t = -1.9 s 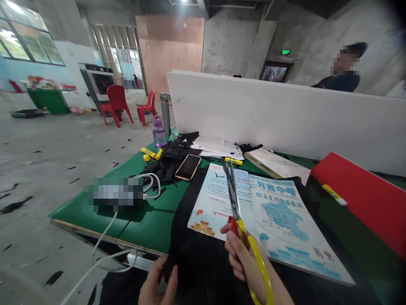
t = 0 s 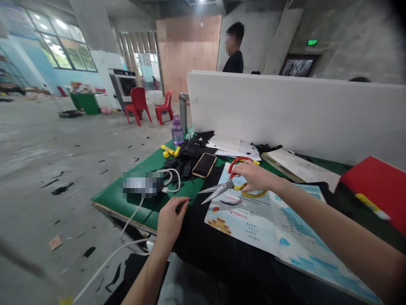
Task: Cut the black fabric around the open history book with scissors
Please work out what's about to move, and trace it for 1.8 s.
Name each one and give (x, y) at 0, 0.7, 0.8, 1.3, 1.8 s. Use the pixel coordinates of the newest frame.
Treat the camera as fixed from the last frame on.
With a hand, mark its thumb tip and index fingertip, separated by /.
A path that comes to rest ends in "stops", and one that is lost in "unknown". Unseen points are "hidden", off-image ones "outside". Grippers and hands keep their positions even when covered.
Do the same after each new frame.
scissors with red and yellow handles: (231, 184) (218, 180) stops
right hand: (241, 189)/(234, 179) (230, 179)/(218, 176) (229, 179)/(216, 176) (226, 179)/(217, 177) (229, 179)/(220, 178)

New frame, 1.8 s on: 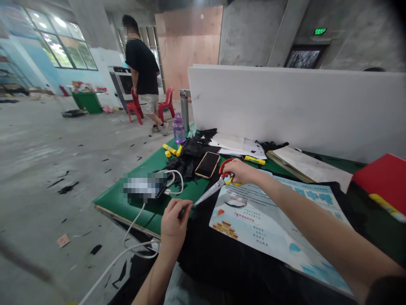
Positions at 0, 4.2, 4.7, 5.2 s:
scissors with red and yellow handles: (222, 181) (324, 221) stops
left hand: (190, 205)/(192, 205) (228, 201)/(232, 194) (225, 202)/(230, 200) (227, 209)/(233, 205)
right hand: (234, 180)/(224, 179) (340, 243)/(339, 242) (337, 247)/(336, 244) (340, 252)/(340, 240)

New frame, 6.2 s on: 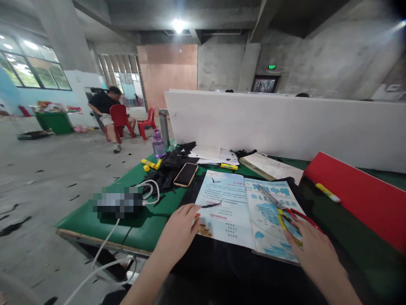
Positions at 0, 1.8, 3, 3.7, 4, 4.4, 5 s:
scissors with red and yellow handles: (282, 210) (323, 214) hidden (342, 236) stops
left hand: (198, 219)/(203, 210) (227, 197)/(224, 185) (228, 197)/(219, 181) (228, 198)/(220, 182) (228, 197)/(220, 182) (228, 198)/(220, 182) (219, 196)/(217, 186)
right hand: (287, 232)/(290, 223) (292, 197)/(294, 189) (201, 169)/(201, 169) (216, 172)/(216, 171) (217, 173)/(215, 173) (219, 179)/(216, 175) (221, 184)/(217, 177)

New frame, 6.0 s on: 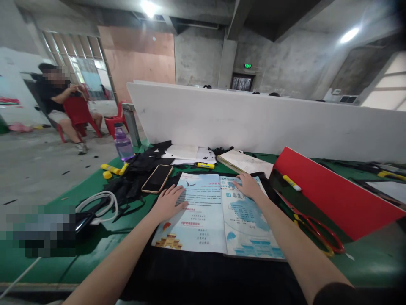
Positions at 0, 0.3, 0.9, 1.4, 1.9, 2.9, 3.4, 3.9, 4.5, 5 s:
yellow glue stick with white end: (292, 183) (292, 183) (292, 183) (292, 183) (292, 183) (292, 183) (268, 177) (242, 170) (212, 162) (185, 174)
right hand: (234, 182)/(236, 177) (234, 182)/(236, 178) (231, 184)/(234, 179) (211, 175)/(209, 172) (205, 167)/(203, 164) (206, 168)/(201, 164) (286, 176)/(288, 174) unknown

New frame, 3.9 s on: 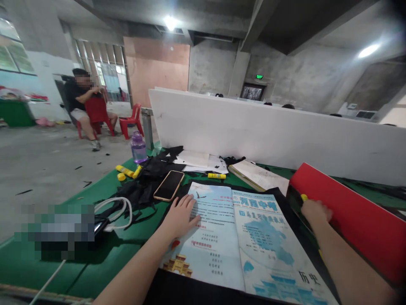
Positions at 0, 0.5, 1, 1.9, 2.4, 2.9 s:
yellow glue stick with white end: (257, 184) (227, 173) (198, 183) (199, 177) stops
left hand: (199, 216)/(198, 202) (199, 216)/(197, 201) (199, 216)/(197, 202) (201, 171)/(198, 174) (199, 172)/(197, 173) (201, 176)/(198, 176)

